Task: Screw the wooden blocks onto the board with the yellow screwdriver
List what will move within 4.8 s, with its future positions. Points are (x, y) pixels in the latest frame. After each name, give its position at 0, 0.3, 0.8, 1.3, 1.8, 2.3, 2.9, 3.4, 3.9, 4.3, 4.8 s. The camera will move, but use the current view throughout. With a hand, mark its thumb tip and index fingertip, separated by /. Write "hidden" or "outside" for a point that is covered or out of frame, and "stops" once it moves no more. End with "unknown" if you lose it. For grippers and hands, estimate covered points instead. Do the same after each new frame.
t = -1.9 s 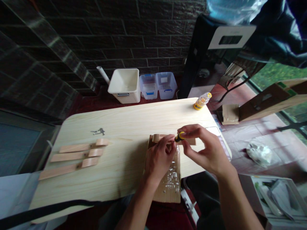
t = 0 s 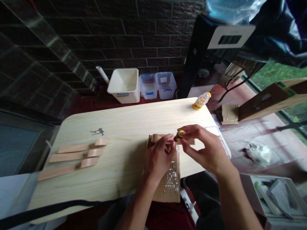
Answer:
yellow and black screwdriver: (179, 135) (180, 135) (179, 137) (180, 134) (181, 138) (182, 140) (185, 140) (178, 140) (180, 138) stops

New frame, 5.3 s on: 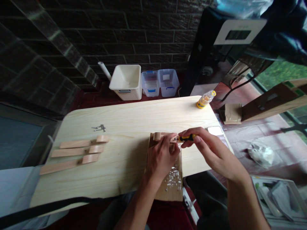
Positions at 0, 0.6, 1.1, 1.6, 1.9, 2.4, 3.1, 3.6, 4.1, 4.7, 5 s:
yellow and black screwdriver: (186, 138) (189, 139) (186, 139) (191, 144) (194, 150) (189, 142) (181, 137) (183, 135) (181, 136) (184, 136) (184, 136)
left hand: (176, 145)/(176, 135) (162, 145)/(160, 138) (167, 144)/(161, 132) (168, 144)/(161, 134) (168, 146)/(161, 135) (167, 143)/(160, 133) (167, 141)/(163, 136) (165, 141)/(158, 128) (177, 142)/(175, 138) (176, 142)/(174, 134) (174, 147)/(173, 144)
right hand: (193, 140)/(183, 139) (193, 140)/(184, 138) (196, 144)/(185, 144) (196, 149)/(187, 154) (202, 161)/(193, 162) (196, 149)/(186, 149) (182, 141)/(175, 137) (188, 139)/(179, 133) (191, 141)/(178, 130) (190, 140)/(182, 131) (191, 141)/(182, 130)

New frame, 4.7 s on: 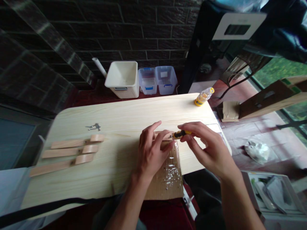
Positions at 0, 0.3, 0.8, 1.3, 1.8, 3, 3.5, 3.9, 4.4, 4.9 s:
left hand: (173, 141)/(171, 133) (171, 146)/(169, 143) (179, 155)/(176, 141) (174, 151)/(173, 137) (158, 141)/(149, 127) (165, 141)/(161, 135) (165, 145)/(160, 138) (166, 146)/(160, 139) (167, 143)/(161, 137) (167, 141)/(162, 135)
right hand: (187, 139)/(178, 130) (188, 139)/(179, 129) (189, 138)/(178, 127) (183, 142)/(177, 132) (183, 141)/(176, 130) (181, 141)/(176, 127) (183, 143)/(179, 130) (184, 142)/(178, 127) stops

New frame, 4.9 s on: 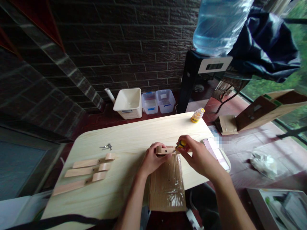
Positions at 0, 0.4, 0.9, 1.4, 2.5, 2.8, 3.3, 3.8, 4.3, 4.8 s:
right hand: (181, 151)/(178, 145) (177, 153)/(170, 145) (182, 150)/(178, 146) (185, 150)/(183, 147) (184, 153)/(182, 149) (182, 150)/(183, 147) (183, 147)/(179, 151) (184, 146)/(179, 149) (188, 144)/(180, 147) (187, 147)/(183, 147)

